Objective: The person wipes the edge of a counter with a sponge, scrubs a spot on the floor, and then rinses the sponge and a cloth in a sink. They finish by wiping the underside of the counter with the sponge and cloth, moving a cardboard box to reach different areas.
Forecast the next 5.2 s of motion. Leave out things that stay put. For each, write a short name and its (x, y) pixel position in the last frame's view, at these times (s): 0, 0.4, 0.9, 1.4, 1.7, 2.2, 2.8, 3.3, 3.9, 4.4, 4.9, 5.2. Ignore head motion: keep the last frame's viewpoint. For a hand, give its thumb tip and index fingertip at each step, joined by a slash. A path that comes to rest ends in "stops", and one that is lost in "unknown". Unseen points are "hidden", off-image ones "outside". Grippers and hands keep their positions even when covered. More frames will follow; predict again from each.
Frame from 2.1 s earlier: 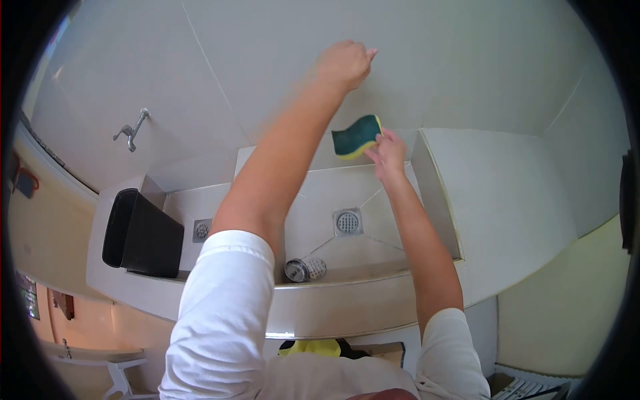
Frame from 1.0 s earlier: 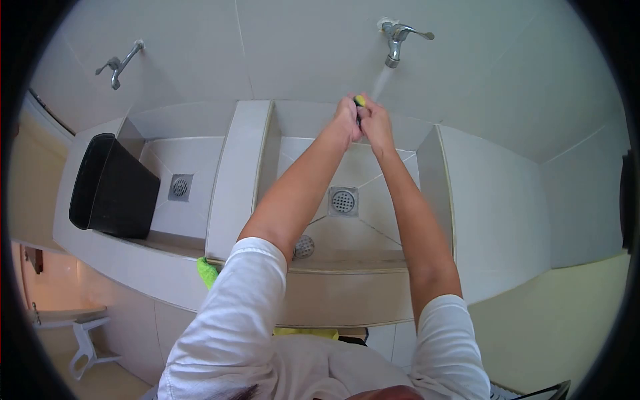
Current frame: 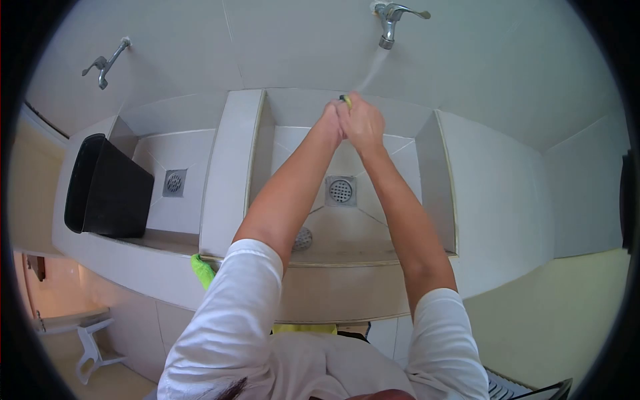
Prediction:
green and yellow sponge: (346, 101) (354, 114) (347, 104) (353, 111) (355, 122) (350, 115) (349, 114) (347, 112) (360, 112) (346, 149) (325, 204) (307, 219)
chrome tap lever handle: (416, 12) (416, 12) (416, 12) (416, 12) (416, 12) (416, 12) (416, 12) (416, 12) (416, 12) (406, 16) (399, 19) (390, 18)
left hand: (344, 94)/(357, 99) (340, 94)/(359, 98) (345, 93)/(353, 93) (346, 97)/(356, 103) (359, 107)/(349, 104) (333, 113)/(333, 115) (338, 105)/(345, 103) (329, 106)/(341, 104) (364, 103)/(366, 102) (349, 117)/(348, 129) (314, 219)/(319, 191) (296, 228)/(310, 200)
right hand: (343, 99)/(352, 100) (367, 99)/(371, 103) (349, 90)/(350, 93) (358, 105)/(362, 107) (370, 105)/(361, 120) (358, 97)/(347, 100) (361, 93)/(355, 95) (363, 102)/(363, 99) (370, 130)/(371, 122) (398, 187)/(395, 181) (395, 10)/(398, 11) (378, 7)/(391, 3)

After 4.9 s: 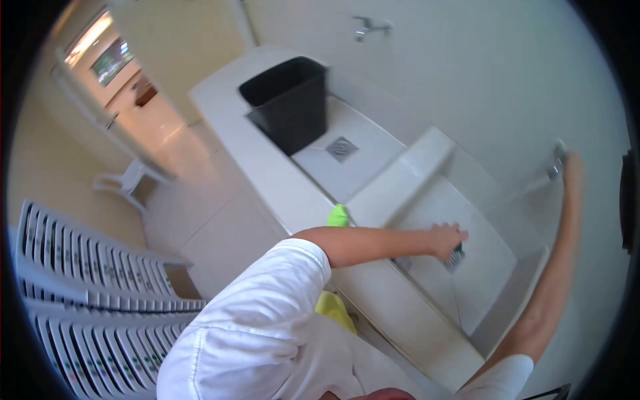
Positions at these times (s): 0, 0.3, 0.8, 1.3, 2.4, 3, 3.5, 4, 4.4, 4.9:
green and yellow sponge: (457, 248) (448, 250) (297, 87) (267, 76) (328, 185) (286, 174) (203, 191) (199, 148) (226, 93) (231, 93)
lime green cloth: (338, 216) (338, 216) (338, 216) (330, 214) (314, 219) (451, 138) (286, 193) (229, 90) (272, 55) hidden
left hand: (443, 252)/(459, 237) (431, 248)/(454, 237) (291, 78)/(285, 58) (250, 71)/(247, 58) (305, 173)/(327, 154) (274, 160)/(281, 135) (199, 177)/(192, 168) (188, 135)/(185, 125) (221, 85)/(219, 72) (244, 88)/(251, 76)
right hand: (569, 152)/(570, 153) (562, 144)/(569, 145) (329, 225)/(344, 211) (319, 217)/(334, 200) (313, 235)/(313, 209) (452, 140)/(456, 137) (283, 198)/(273, 189) (231, 90)/(228, 87) (266, 45)/(268, 39) (308, 112)/(312, 110)

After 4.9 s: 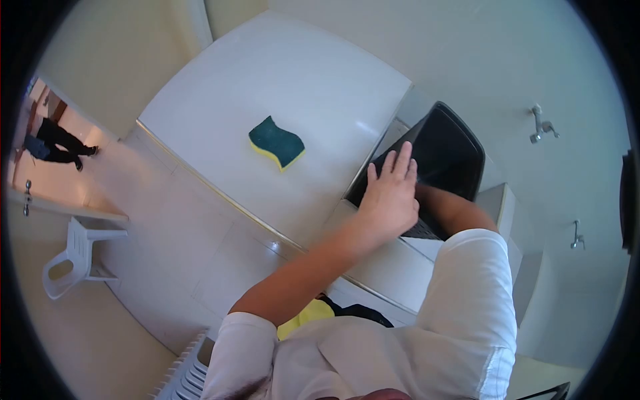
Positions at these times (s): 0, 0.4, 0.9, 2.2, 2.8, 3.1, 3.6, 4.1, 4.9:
lime green cloth: hidden hidden hidden (443, 178) (429, 184) (433, 184) (441, 182) (453, 181) (437, 131)
left hand: (408, 196)/(409, 161) (411, 197)/(408, 162) (408, 186)/(414, 146) (439, 130)/(434, 119) (436, 151)/(454, 133) (431, 138)/(442, 114) (437, 138)/(447, 116) (456, 138)/(443, 153) (432, 124)/(443, 135)
right hand: (399, 166)/(396, 158) (386, 176)/(384, 169) (414, 185)/(403, 179) (474, 160)/(471, 157) (432, 151)/(430, 148) (404, 173)/(405, 173) (397, 188)/(396, 190) (485, 139)/(469, 145) (450, 127)/(446, 143)

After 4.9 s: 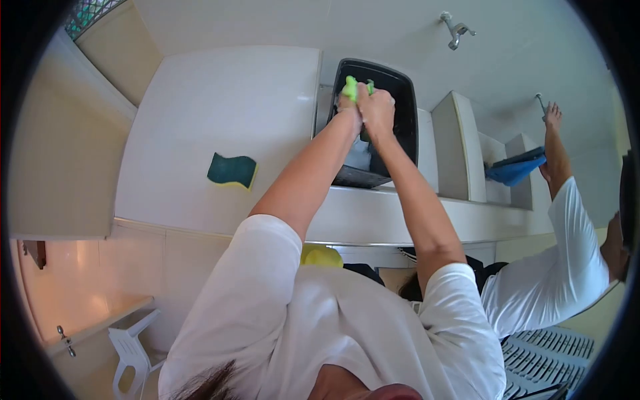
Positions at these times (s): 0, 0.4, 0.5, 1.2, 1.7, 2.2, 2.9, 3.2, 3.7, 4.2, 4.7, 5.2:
lime green cloth: (355, 89) (372, 136) (371, 136) (368, 136) (364, 137) (379, 127) (398, 113) (388, 117) (383, 121) (378, 128) (378, 128) (371, 120)
left hand: (349, 83)/(364, 87) (368, 111)/(353, 90) (370, 105)/(355, 79) (368, 100)/(350, 77) (387, 119)/(386, 73) (376, 112)/(381, 89) (408, 98)/(416, 103) (403, 105)/(395, 93) (389, 97)/(395, 111) (385, 108)/(391, 112) (382, 101)/(385, 110) (373, 101)/(378, 113)
right hand: (360, 83)/(366, 96) (361, 104)/(365, 103) (360, 123)/(365, 119) (347, 160)/(350, 154) (372, 109)/(363, 106) (400, 108)/(396, 118) (414, 100)/(401, 95) (406, 117)/(385, 112) (400, 114)/(404, 103) (395, 123)/(391, 118) (401, 111)/(397, 101) unknown

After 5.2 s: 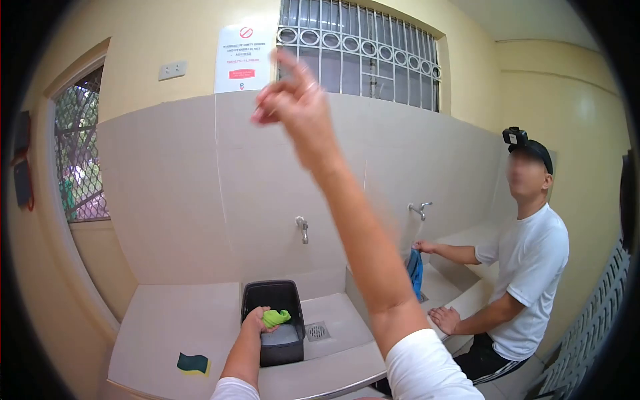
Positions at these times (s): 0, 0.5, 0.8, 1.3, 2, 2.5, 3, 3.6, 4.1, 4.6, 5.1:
lime green cloth: (275, 318) (267, 323) (265, 315) (264, 316) (262, 312) (276, 314) (275, 309) (274, 305) (277, 315) (279, 323) (277, 321)
left hand: (271, 305)/(278, 311) (266, 312)/(272, 311) (267, 300)/(267, 302) (267, 302)/(268, 305) (265, 301)/(270, 305) (282, 302)/(280, 307) (273, 314)/(270, 312) (269, 298)/(256, 291) (271, 334)/(273, 324) (274, 334)/(269, 331) (270, 334)/(267, 333)
right hand: (267, 93)/(275, 54) (271, 311)/(272, 310) (262, 317)/(273, 302) (263, 323)/(270, 308) (261, 322)/(261, 310) (272, 326)/(271, 324) (264, 320)/(262, 317) (276, 302)/(279, 302) (287, 310)/(286, 300) (288, 319)/(287, 311) (287, 318)/(287, 309)

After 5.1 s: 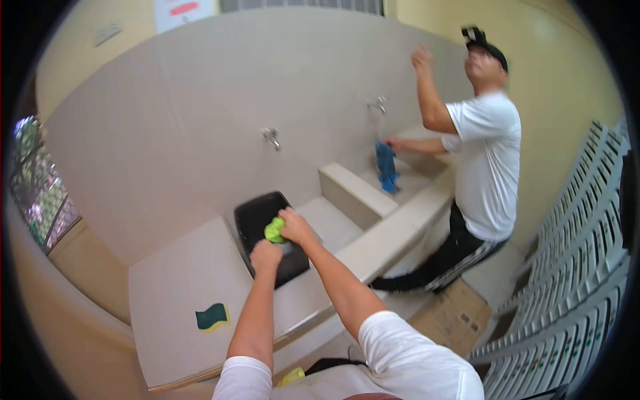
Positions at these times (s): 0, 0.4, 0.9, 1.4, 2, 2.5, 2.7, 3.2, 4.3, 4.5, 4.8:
left hand: (274, 245)/(270, 246) (276, 250)/(268, 248) (276, 250)/(271, 245) (273, 248)/(270, 246) (280, 242)/(271, 242) (272, 238)/(265, 236) stops
right hand: (284, 224)/(281, 215) (282, 225)/(280, 217) (282, 226)/(279, 218) (283, 223)/(280, 216) (285, 216)/(283, 207) (278, 230)/(277, 229) (281, 232)/(279, 229) (277, 236)/(277, 226) (278, 236)/(282, 238) stops

